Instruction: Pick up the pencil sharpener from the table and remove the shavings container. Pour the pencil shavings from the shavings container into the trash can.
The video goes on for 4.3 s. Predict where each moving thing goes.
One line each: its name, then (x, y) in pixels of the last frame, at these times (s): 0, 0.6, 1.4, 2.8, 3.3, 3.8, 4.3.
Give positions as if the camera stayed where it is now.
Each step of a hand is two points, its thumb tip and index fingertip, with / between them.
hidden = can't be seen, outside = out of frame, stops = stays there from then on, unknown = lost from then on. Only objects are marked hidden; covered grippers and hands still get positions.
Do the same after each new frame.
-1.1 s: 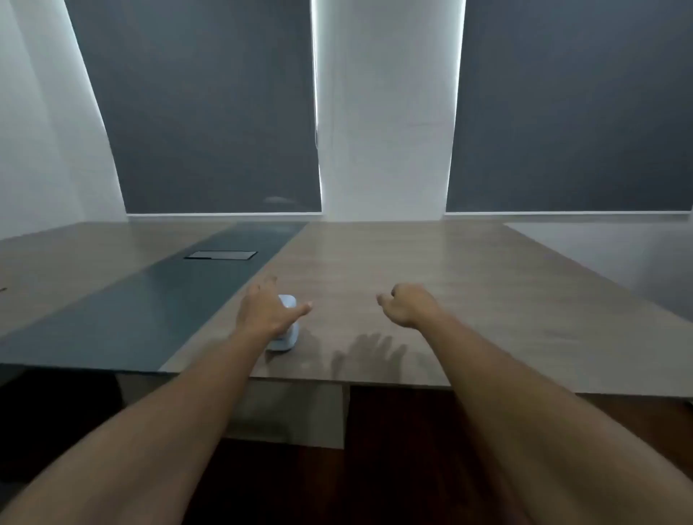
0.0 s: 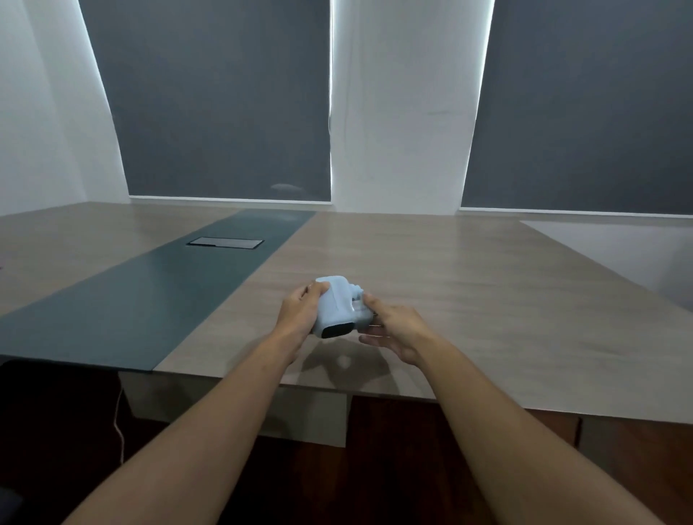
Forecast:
light blue pencil sharpener: (337, 306) (350, 319) (353, 330) stops
translucent shavings container: (361, 314) (412, 316) outside outside outside outside outside
left hand: (324, 286)/(328, 288) (359, 318)/(345, 292) (636, 362)/(605, 350) unknown
right hand: (361, 296)/(356, 312) (420, 310)/(430, 311) outside outside outside outside outside

